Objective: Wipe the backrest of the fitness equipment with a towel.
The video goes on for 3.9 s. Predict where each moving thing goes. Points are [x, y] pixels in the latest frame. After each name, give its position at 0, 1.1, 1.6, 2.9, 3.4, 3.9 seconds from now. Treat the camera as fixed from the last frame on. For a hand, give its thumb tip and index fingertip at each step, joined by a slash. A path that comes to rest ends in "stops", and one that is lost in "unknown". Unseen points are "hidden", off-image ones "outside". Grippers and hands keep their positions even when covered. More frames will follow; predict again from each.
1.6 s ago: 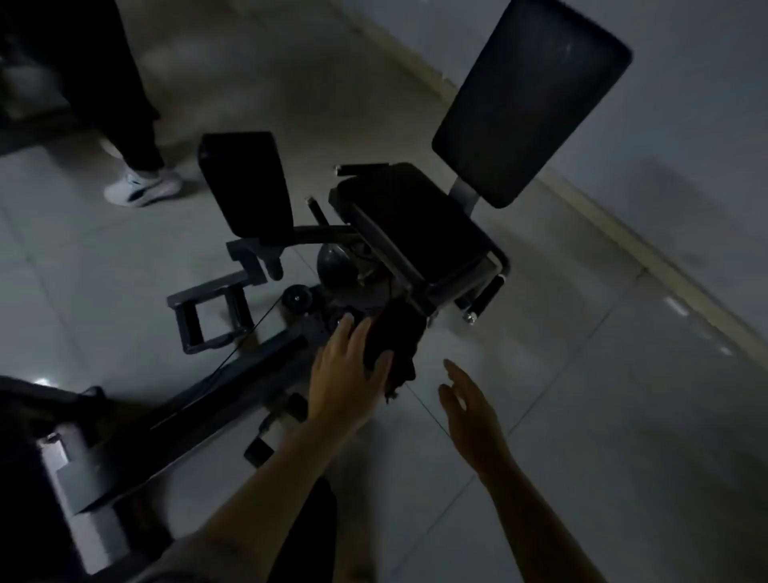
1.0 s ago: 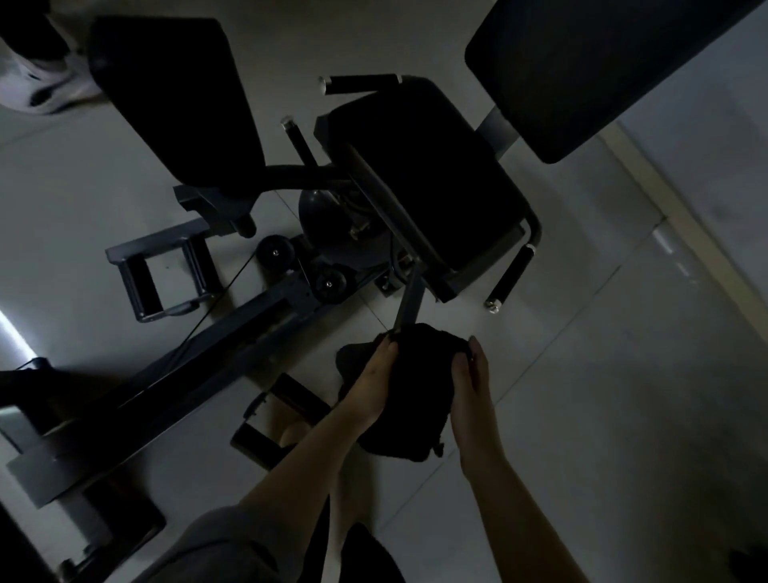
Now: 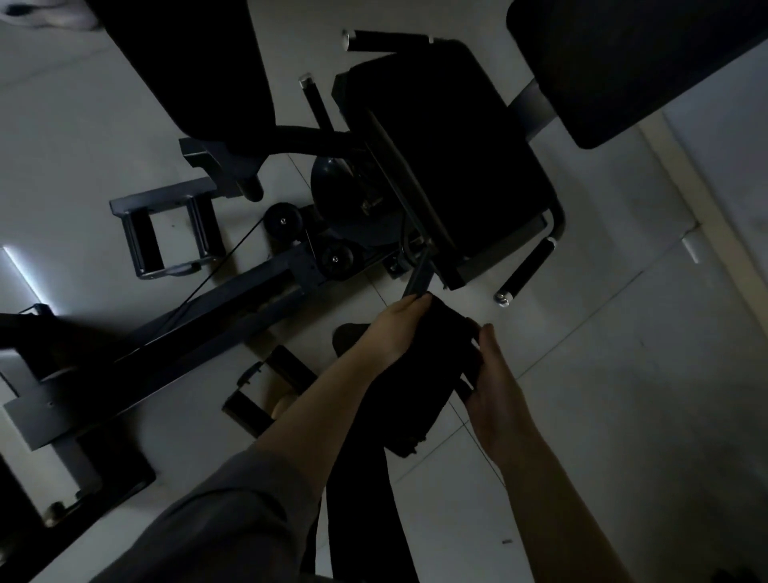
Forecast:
black towel: [434, 361] outside outside outside outside outside
left hand: [430, 299]/[437, 308] outside outside outside outside outside
right hand: [480, 329]/[454, 316] outside outside outside outside outside

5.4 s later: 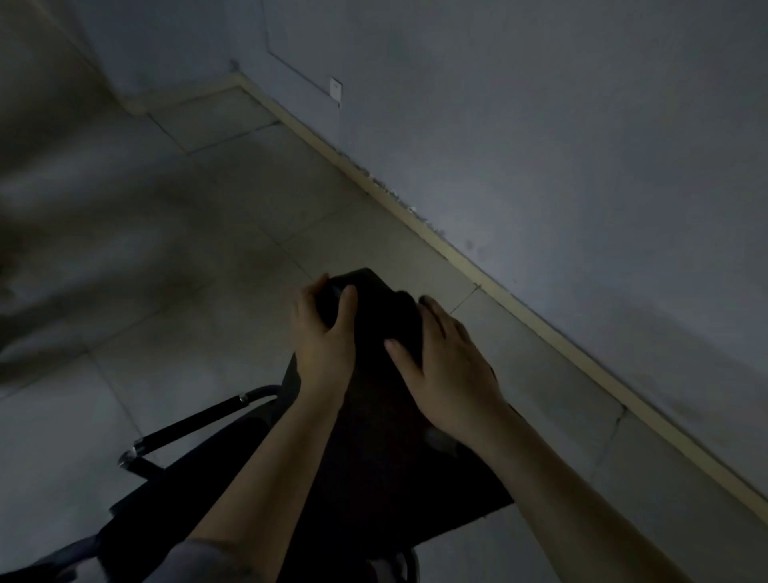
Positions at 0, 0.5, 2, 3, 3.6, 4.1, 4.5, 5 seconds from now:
black towel: [402, 322] [425, 365] [323, 401] [333, 282] [337, 270] [276, 402] [251, 355] [272, 431]
left hand: [347, 286]/[329, 272] [306, 381]/[299, 364] [303, 432]/[296, 407] [317, 276]/[335, 271] [318, 256]/[346, 272] [274, 383]/[296, 391] [293, 328]/[307, 335] [263, 412]/[293, 408]
right hand: [385, 334]/[412, 291] [413, 433]/[421, 357] [335, 431]/[303, 382] [356, 253]/[367, 226] [354, 263]/[362, 239] [291, 308]/[343, 303] [293, 298]/[339, 311] [290, 299]/[334, 311]

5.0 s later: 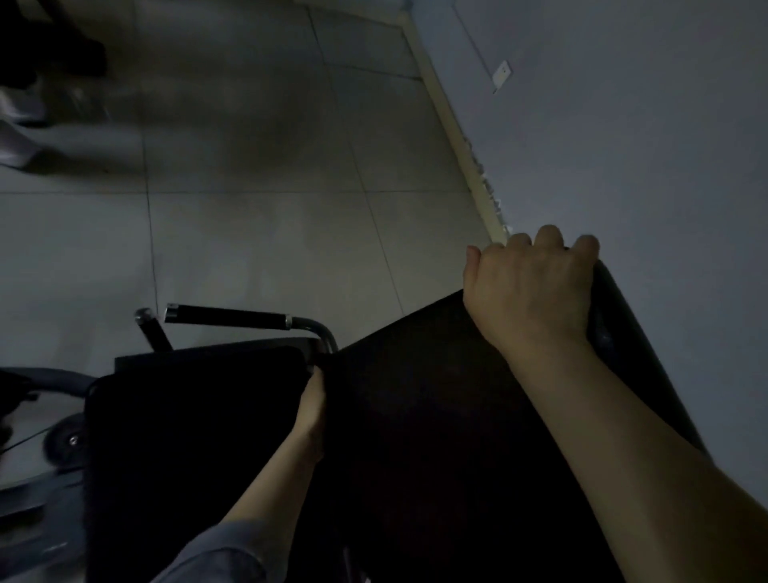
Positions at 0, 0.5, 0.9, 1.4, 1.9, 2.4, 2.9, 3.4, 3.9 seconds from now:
black towel: [326, 379] [342, 371] [421, 453] outside [438, 506] [489, 418] [381, 319] [363, 518] [360, 336]
left hand: [329, 352]/[355, 366] [356, 380]/[352, 359] [458, 506]/[436, 438] outside/[410, 569] [421, 490]/[418, 459] [476, 367]/[456, 352] [236, 541]/[209, 435] [224, 554]/[209, 437] [227, 546]/[210, 434]
right hand: [480, 247]/[515, 290] [456, 281]/[482, 285] [445, 295]/[440, 270] [377, 549]/[406, 539] [452, 491]/[459, 459] [526, 526]/[499, 462] [353, 364]/[349, 320] [368, 572]/[326, 513] [322, 366]/[336, 345]

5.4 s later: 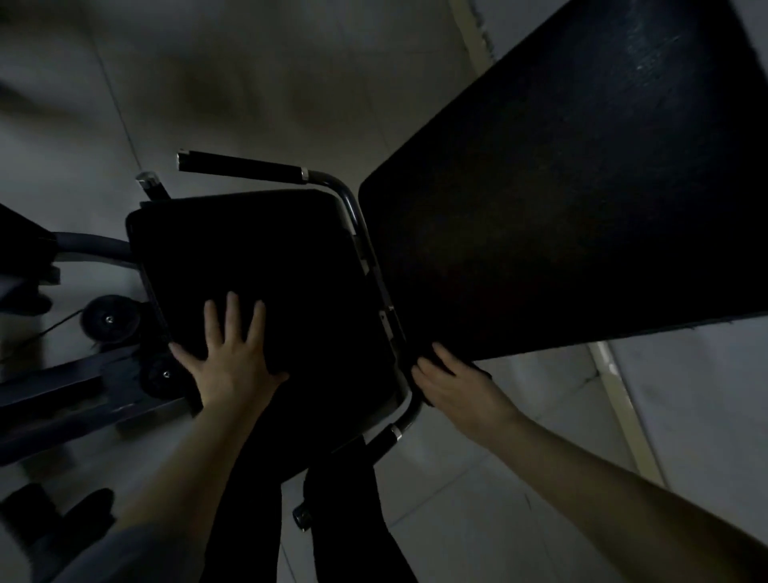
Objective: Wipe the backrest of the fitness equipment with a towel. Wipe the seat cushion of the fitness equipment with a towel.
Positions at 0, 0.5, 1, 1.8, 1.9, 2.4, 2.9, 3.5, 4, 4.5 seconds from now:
black towel: [442, 361] [577, 213] [396, 236] [399, 174] [398, 246] outside [561, 346] [680, 325] [383, 365] [344, 265]
left hand: [296, 372]/[264, 298] [302, 449]/[282, 363] [295, 439]/[282, 358] [296, 442]/[283, 356] [295, 442]/[282, 357] [488, 335]/[488, 273] [600, 333]/[608, 283] [546, 327]/[587, 286] [266, 380]/[255, 354] [168, 313]/[172, 328]
right hand: [447, 395]/[412, 367] [573, 255]/[570, 225] [385, 284]/[367, 243] [393, 214]/[378, 175] [391, 289]/[373, 254] outside [536, 340]/[568, 326] [652, 339]/[674, 318] [386, 365]/[383, 351] [323, 273]/[342, 256]

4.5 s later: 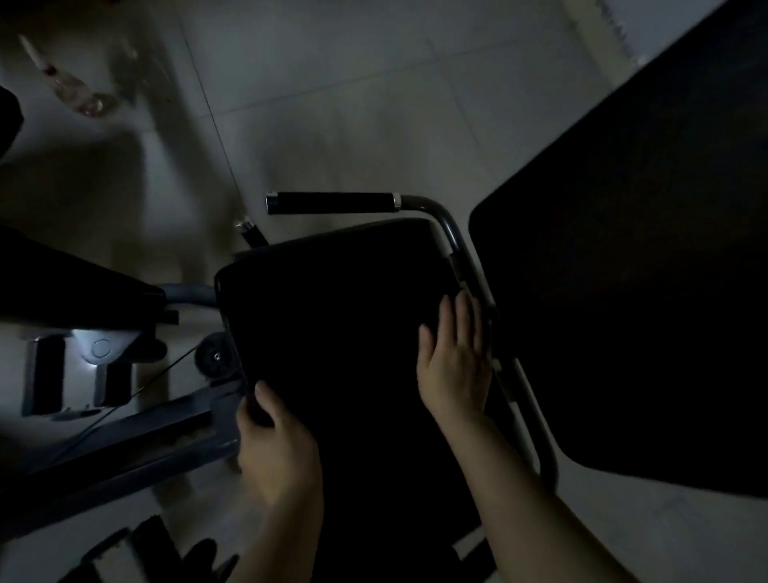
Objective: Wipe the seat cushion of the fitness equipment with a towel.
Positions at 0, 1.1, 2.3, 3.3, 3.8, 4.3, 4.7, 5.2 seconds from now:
black towel: [450, 313] [291, 249] [358, 234] [430, 248] [501, 415] [499, 503] [455, 516] [385, 536]
left hand: [253, 385]/[261, 393] [247, 399]/[245, 390] [247, 397]/[251, 388] [248, 398]/[252, 402] [247, 397]/[255, 401] [269, 425]/[266, 410] [276, 544]/[316, 512] [246, 569]/[293, 532]
right hand: [425, 324]/[446, 298] [274, 244]/[280, 246] [357, 215]/[365, 223] [431, 221]/[435, 233] [501, 391]/[499, 389] [521, 464]/[526, 455] unknown

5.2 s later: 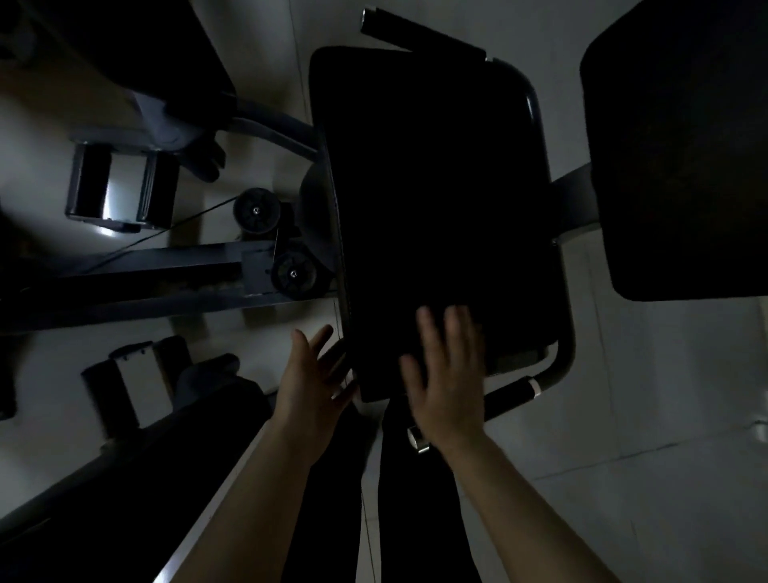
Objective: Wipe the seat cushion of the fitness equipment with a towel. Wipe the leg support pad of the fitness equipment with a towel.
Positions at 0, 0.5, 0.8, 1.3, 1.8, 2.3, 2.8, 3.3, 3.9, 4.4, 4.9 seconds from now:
black towel: [432, 331] [322, 187] [323, 329] [297, 76] [435, 235] [423, 209] [513, 143] [420, 131] [374, 115] [413, 253] outside
left hand: [302, 329]/[339, 324] [273, 327]/[294, 311] [262, 323]/[277, 308] [312, 265]/[335, 269] [304, 276]/[318, 273] [304, 279]/[318, 276] [307, 277]/[323, 288] [315, 276]/[346, 286] [293, 227]/[310, 230] [337, 245]/[342, 240] [79, 84]/[103, 46]
right hand: [405, 342]/[424, 303] [312, 200]/[318, 179] [347, 374]/[357, 360] [293, 76]/[295, 58] [405, 267]/[421, 244] [416, 260]/[417, 217] [477, 136]/[511, 107] [396, 160]/[403, 122] [351, 132]/[365, 99] [388, 289]/[400, 264] outside

